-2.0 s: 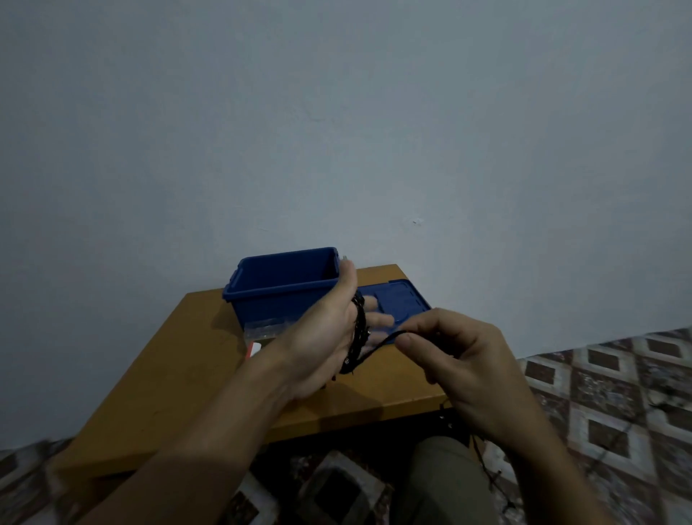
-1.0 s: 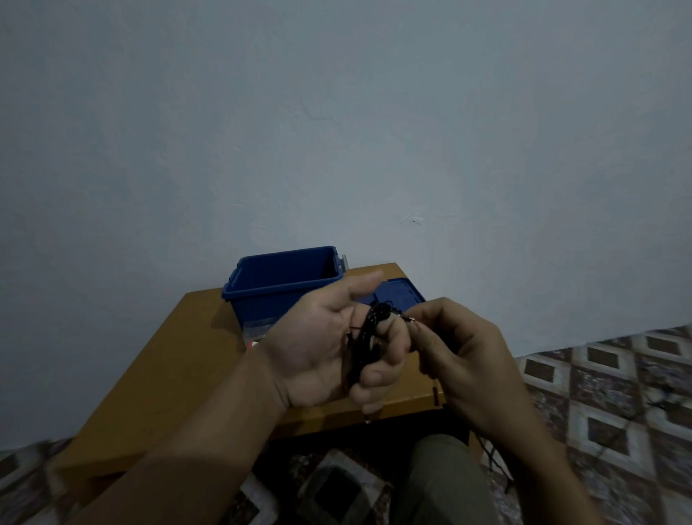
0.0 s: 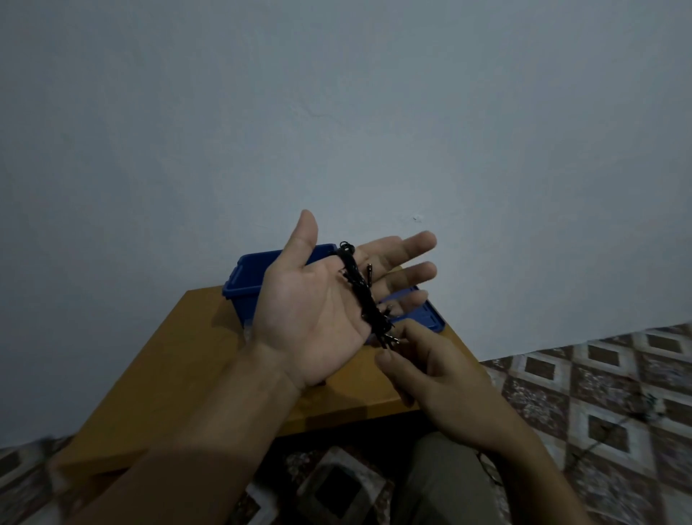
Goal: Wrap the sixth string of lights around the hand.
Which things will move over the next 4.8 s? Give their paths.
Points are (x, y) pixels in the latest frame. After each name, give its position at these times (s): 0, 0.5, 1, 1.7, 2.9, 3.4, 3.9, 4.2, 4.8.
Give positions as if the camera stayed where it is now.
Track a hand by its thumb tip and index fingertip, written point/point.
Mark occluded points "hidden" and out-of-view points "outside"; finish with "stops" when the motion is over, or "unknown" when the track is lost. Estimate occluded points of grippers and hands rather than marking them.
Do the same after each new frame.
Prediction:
black string of lights: (363, 294) (350, 275) (348, 284) (362, 313) (369, 363) (377, 296) (369, 291) (372, 296) (368, 309)
left hand: (312, 215)/(410, 242) (285, 208)/(358, 228) (291, 213)/(339, 241) (348, 236)/(362, 264) (390, 275)/(436, 399) (324, 211)/(433, 249) (310, 218)/(381, 250) (317, 218)/(373, 256) (356, 230)/(384, 269)
right hand: (382, 350)/(379, 358) (380, 358)/(378, 376) (394, 343)/(401, 379) (391, 357)/(432, 379) (406, 326)/(396, 334) (382, 363)/(378, 380) (391, 357)/(405, 381) (396, 346)/(424, 378) (405, 349)/(445, 372)

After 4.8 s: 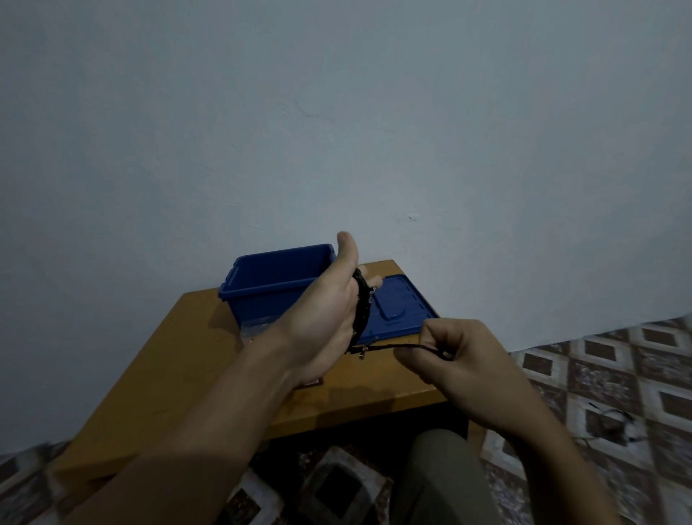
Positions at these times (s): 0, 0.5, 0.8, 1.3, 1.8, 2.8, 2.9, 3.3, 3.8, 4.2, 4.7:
black string of lights: (362, 308) (351, 347) (352, 365) (346, 360) (364, 318) (359, 289) (359, 288) (359, 293) (382, 321) (379, 348) (368, 355)
left hand: (349, 230)/(379, 268) (362, 265)/(394, 343) (383, 278)/(394, 373) (376, 272)/(397, 390) (318, 223)/(432, 277) (301, 213)/(406, 241) (297, 212)/(407, 238) (320, 235)/(380, 249) (372, 269)/(412, 277) (373, 268)/(403, 342) (386, 270)/(410, 383)
right hand: (399, 348)/(439, 369) (408, 338)/(438, 358) (413, 320)/(410, 334) (396, 320)/(397, 314) (390, 337)/(380, 332) (372, 352)/(357, 358) (373, 349)/(356, 366) (376, 341)/(369, 372) (386, 345)/(386, 372) (400, 339)/(402, 360) (402, 326)/(403, 340)

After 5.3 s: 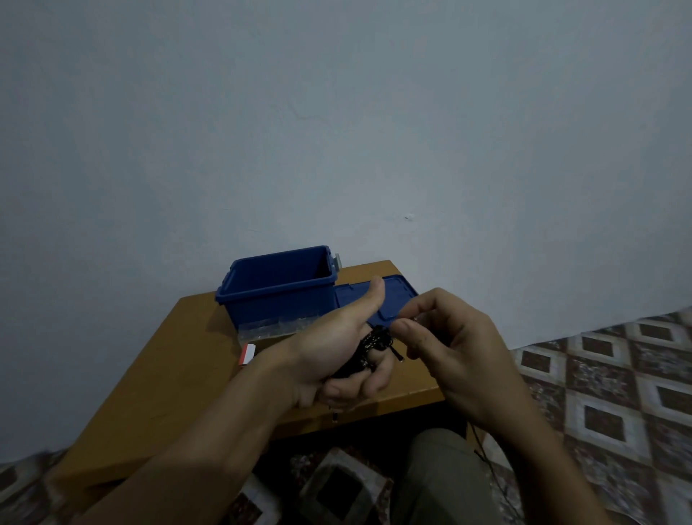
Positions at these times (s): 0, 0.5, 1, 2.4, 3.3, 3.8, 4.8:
black string of lights: (362, 352) (350, 347) (343, 334) (344, 281) (362, 344) (355, 359) (362, 317)
left hand: (389, 279)/(368, 389) (389, 310)/(409, 384) (370, 281)/(407, 348) (299, 221)/(360, 235) (373, 276)/(400, 343) (381, 285)/(397, 400) (357, 242)/(429, 301)
right hand: (396, 323)/(398, 328) (407, 319)/(396, 303) (392, 330)/(386, 336) (372, 345)/(368, 353) (383, 345)/(383, 336) (399, 320)/(403, 320) (378, 334)/(362, 339)

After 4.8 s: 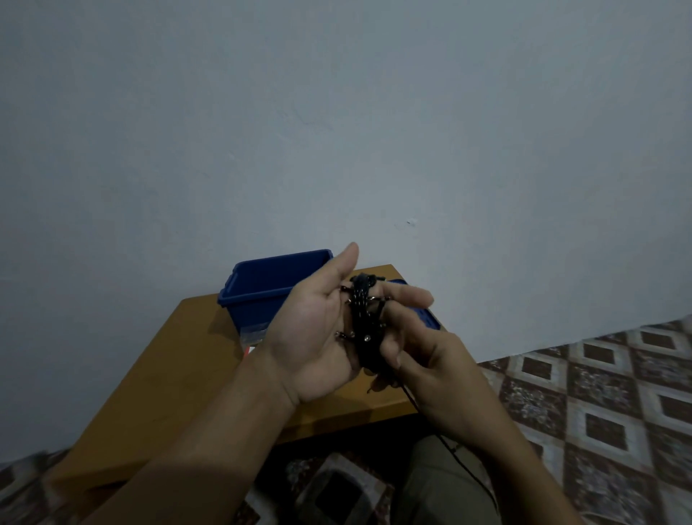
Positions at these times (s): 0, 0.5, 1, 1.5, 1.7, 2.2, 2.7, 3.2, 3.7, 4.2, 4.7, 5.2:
black string of lights: (367, 323) (363, 306) (350, 283) (371, 316) (371, 334) (363, 347) (364, 343) (360, 370) (358, 348) (373, 311) (361, 294) (360, 290)
left hand: (363, 247)/(434, 307) (330, 231)/(416, 264) (307, 220)/(384, 240) (358, 253)/(384, 274) (376, 262)/(392, 303) (379, 269)/(394, 364) (385, 275)/(392, 391) (395, 286)/(401, 414) (377, 278)/(432, 370) (352, 236)/(430, 273) (309, 219)/(404, 250) (311, 220)/(402, 247)
right hand: (382, 339)/(366, 344) (393, 337)/(377, 345) (377, 344)/(372, 368) (386, 334)/(384, 366) (387, 341)/(379, 367) (387, 349)/(404, 366) (422, 317)/(436, 338) (427, 306)/(421, 323) (396, 324)/(392, 327) (390, 341)/(384, 330) (386, 346)/(371, 319) (377, 356)/(359, 362)

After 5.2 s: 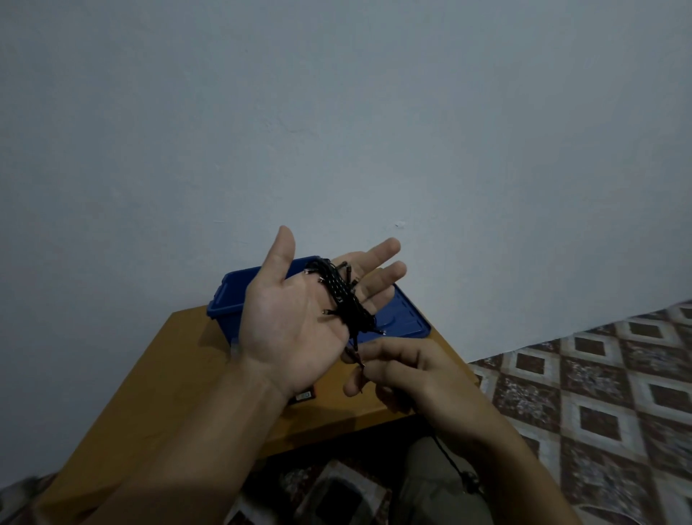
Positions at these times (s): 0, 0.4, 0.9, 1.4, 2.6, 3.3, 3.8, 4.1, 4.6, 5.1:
black string of lights: (344, 297) (340, 296) (363, 332) (356, 364) (336, 364) (358, 337) (356, 315) (346, 305) (338, 291) (338, 285)
left hand: (291, 230)/(383, 253) (298, 239)/(355, 247) (355, 274)/(403, 290) (352, 280)/(383, 373) (385, 306)/(349, 403) (346, 261)/(418, 320) (355, 261)/(399, 265) (353, 272)/(379, 254) (303, 232)/(359, 249) (289, 222)/(361, 238)
right hand: (363, 362)/(346, 368) (363, 356)/(357, 379) (377, 343)/(375, 370) (378, 339)/(384, 369) (383, 335)/(387, 358) (372, 344)/(359, 351) (371, 355)/(359, 353) (365, 364)/(359, 373) (373, 356)/(360, 376) (369, 353)/(365, 374)

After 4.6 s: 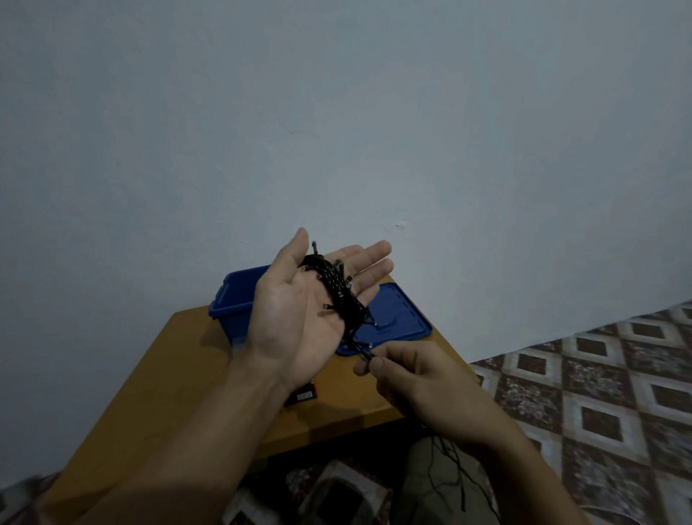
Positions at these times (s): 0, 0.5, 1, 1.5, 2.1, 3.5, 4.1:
black string of lights: (339, 291) (339, 285) (348, 298) (355, 334) (352, 378) (327, 311) (359, 301)
left hand: (304, 232)/(361, 249) (291, 222)/(362, 238) (315, 232)/(348, 248) (353, 266)/(372, 295) (384, 289)/(395, 405) (351, 275)/(378, 332) (317, 232)/(404, 258)
right hand: (374, 356)/(362, 375) (371, 352)/(367, 374) (379, 337)/(406, 378) (396, 332)/(397, 348) (406, 336)/(396, 337) (397, 334)/(384, 361) (379, 366)/(366, 384)

